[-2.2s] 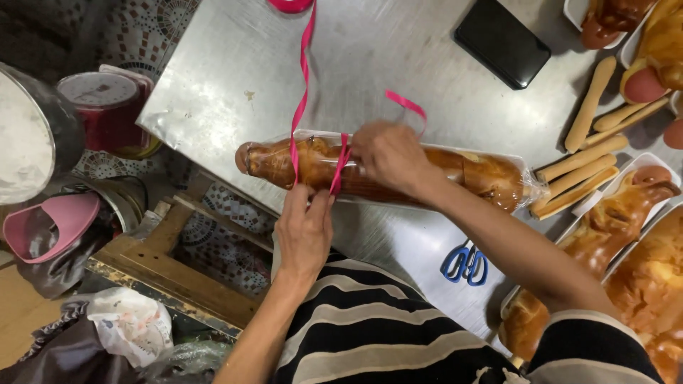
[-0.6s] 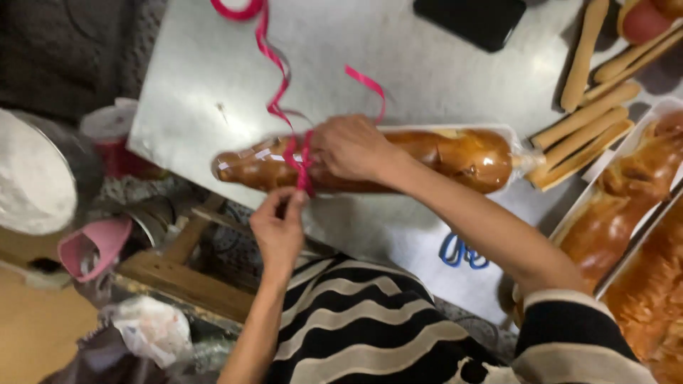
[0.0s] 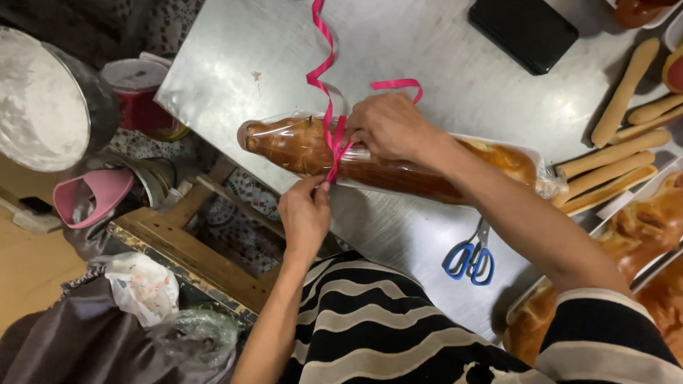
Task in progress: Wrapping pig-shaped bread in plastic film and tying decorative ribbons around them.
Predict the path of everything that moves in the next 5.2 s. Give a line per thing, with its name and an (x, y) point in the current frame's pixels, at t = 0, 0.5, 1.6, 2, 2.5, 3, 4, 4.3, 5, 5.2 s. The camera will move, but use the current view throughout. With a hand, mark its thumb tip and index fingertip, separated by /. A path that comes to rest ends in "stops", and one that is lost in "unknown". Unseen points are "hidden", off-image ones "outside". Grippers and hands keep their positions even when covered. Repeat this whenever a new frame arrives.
pink ribbon with spool: (318, 75) (322, 73) (344, 95) (346, 75) (351, 70) (343, 67) (341, 69) (345, 71) (347, 56) (349, 56)
left hand: (323, 182)/(324, 178) (334, 167)/(344, 166) (334, 170)/(338, 171) (343, 167)/(346, 166) (345, 164)/(345, 161) (342, 165)/(341, 160) (336, 191)/(338, 187) (337, 195)/(340, 192) stops
right hand: (352, 140)/(355, 139) (368, 183)/(374, 188) (336, 91)/(321, 79) (346, 168)/(346, 158) (350, 160)/(344, 152) (353, 153)/(344, 152) (357, 115)/(352, 117) (360, 118)/(354, 116) (358, 114)/(356, 112) (358, 113)/(356, 110)

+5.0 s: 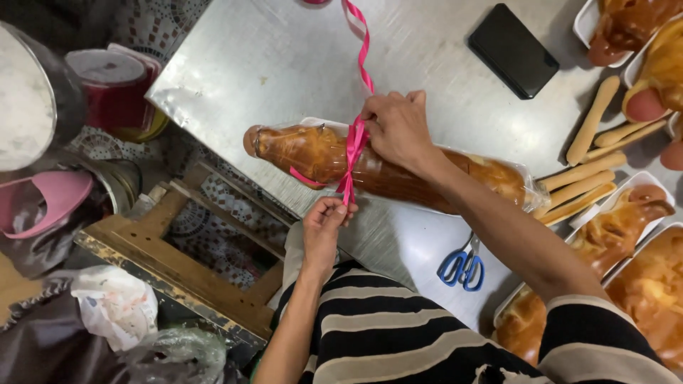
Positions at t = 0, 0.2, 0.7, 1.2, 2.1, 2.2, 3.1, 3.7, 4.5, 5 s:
pink ribbon with spool: (364, 66) (363, 67) (364, 54) (364, 43) outside outside outside stops
blue-handled scissors: (463, 265) (463, 265) (463, 265) (463, 265) (460, 257) (457, 263) (326, 250) (307, 204) (311, 179) (419, 269)
left hand: (345, 205)/(346, 204) (342, 203)/(344, 202) (344, 202)/(348, 202) (342, 204)/(349, 207) (343, 105)/(364, 109) (340, 107)/(354, 113) (328, 128)/(331, 127) (325, 120)/(319, 126) (329, 99)/(329, 108) (346, 148)/(356, 151)
right hand: (369, 123)/(368, 121) (367, 122)/(367, 119) (367, 118)/(369, 118) (368, 120)/(372, 122) (450, 273)/(460, 275) (441, 279)/(448, 283) (301, 260)/(323, 247) (293, 214)/(291, 211) (299, 187)/(301, 187) (409, 272)/(417, 278)

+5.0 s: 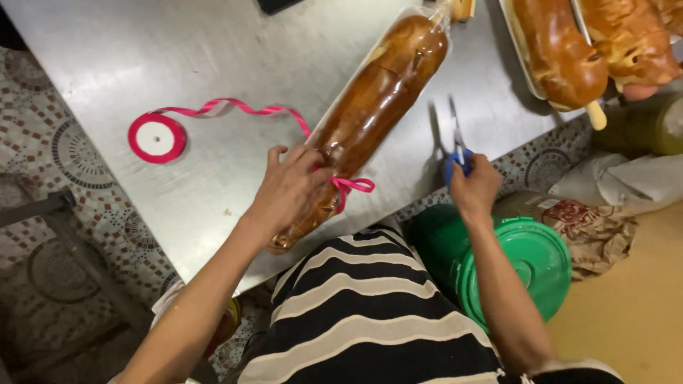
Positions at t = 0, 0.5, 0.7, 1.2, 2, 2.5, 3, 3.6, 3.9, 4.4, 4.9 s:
blue-handled scissors: (458, 153) (432, 148) (439, 137) (451, 124) stops
yellow ribbon bundle: hidden outside outside outside outside outside outside (39, 186) (197, 150) (217, 161) (217, 159)
left hand: (319, 178)/(325, 172) (322, 197)/(331, 184) (317, 189)/(326, 176) (309, 115)/(306, 101) outside outside unknown
right hand: (455, 163)/(465, 158) (437, 160)/(446, 155) (439, 151)/(448, 152) (472, 114)/(485, 105) (515, 90)/(519, 89) (482, 81)/(486, 65) (235, 170)/(219, 95) (399, 176)/(397, 178) (454, 165)/(452, 165) (356, 177)/(348, 180) (312, 186)/(310, 186)

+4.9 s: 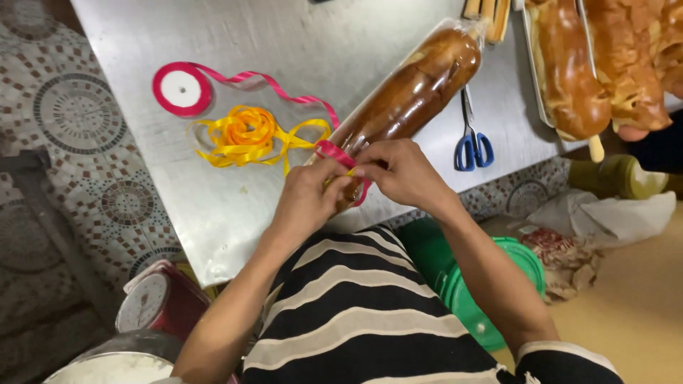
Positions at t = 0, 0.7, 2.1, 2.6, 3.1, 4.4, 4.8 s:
yellow ribbon bundle: (245, 133) (249, 126) (256, 126) (260, 123) (259, 122) (275, 123) (278, 125)
left hand: (350, 184)/(349, 173) (339, 175)/(331, 181) (346, 173)/(346, 174) (348, 178)/(351, 175) (350, 187)/(357, 167) (351, 176)/(345, 182) (351, 180)/(350, 189)
right hand: (354, 170)/(351, 170) (358, 174)/(362, 168) (359, 169)/(364, 170) (359, 168)/(364, 168) (360, 167)/(364, 167) (367, 159)/(363, 152) (391, 133)/(395, 137)

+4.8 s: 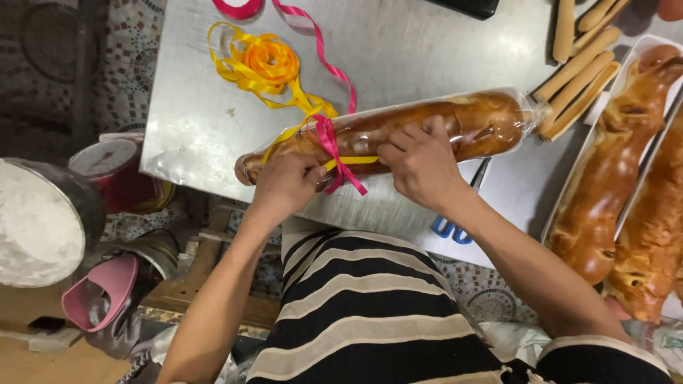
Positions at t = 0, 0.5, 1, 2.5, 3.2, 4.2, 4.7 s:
blue-handled scissors: (454, 226) (454, 226) (454, 226) (454, 226) (469, 243) (324, 240) (436, 253)
left hand: (322, 170)/(318, 178) (330, 175)/(340, 173) (329, 167)/(330, 159) (337, 199)/(336, 195) (320, 193)/(317, 197) (311, 188)/(314, 201) (275, 63)/(259, 33)
right hand: (381, 151)/(383, 158) (327, 156)/(327, 162) (330, 154)/(324, 154) (398, 142)/(407, 133) (446, 262)/(468, 243) (313, 249)/(314, 227) (417, 248)/(435, 241)

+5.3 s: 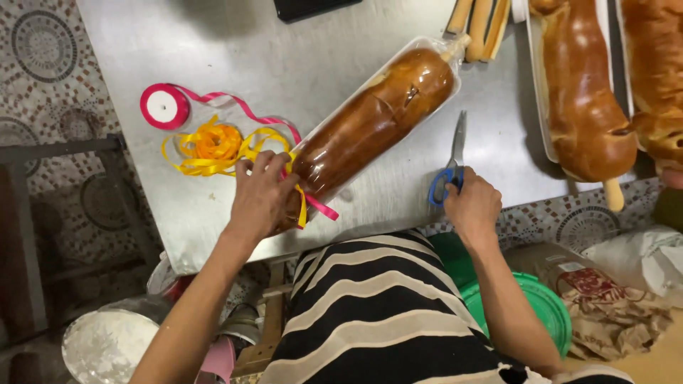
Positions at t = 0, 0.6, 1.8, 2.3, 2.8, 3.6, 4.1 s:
dark brown wrapped pig bread: (354, 133) (343, 146) (298, 82) outside outside outside hidden
pink ribbon bow: (314, 203) (308, 197) (323, 156) outside outside hidden hidden
short yellow ribbon piece: (301, 201) (306, 204) (299, 173) outside outside hidden hidden
left hand: (293, 188)/(294, 184) (356, 139)/(349, 126) (245, 43)/(254, 37) outside outside outside outside
right hand: (449, 187)/(466, 174) (346, 172)/(356, 160) (333, 98)/(337, 53) (338, 107)/(324, 107) (287, 94)/(285, 102) outside outside

